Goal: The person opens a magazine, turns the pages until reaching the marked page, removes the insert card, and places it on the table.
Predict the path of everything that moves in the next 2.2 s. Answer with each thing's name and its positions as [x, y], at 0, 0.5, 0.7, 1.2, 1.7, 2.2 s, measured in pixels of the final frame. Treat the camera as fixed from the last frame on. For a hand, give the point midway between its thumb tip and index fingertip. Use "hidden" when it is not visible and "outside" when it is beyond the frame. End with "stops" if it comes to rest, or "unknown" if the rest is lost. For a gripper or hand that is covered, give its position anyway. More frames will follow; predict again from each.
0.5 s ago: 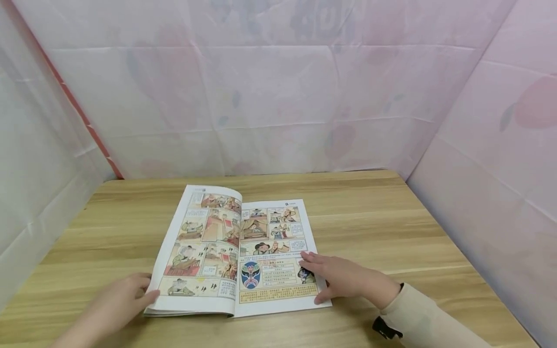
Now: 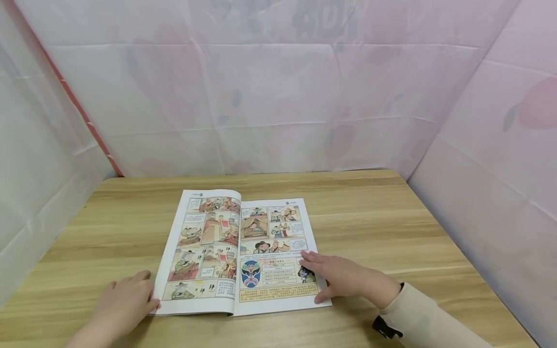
left hand: [158, 303] [193, 274] [227, 274] [264, 293] [262, 302] [259, 293]

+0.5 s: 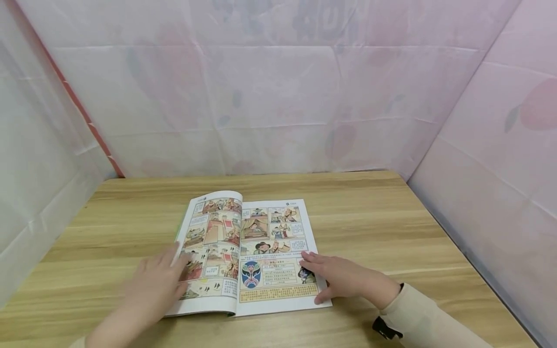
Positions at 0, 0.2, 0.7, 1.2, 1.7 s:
left hand: [193, 274] [228, 275] [264, 293] [262, 303] [259, 293]

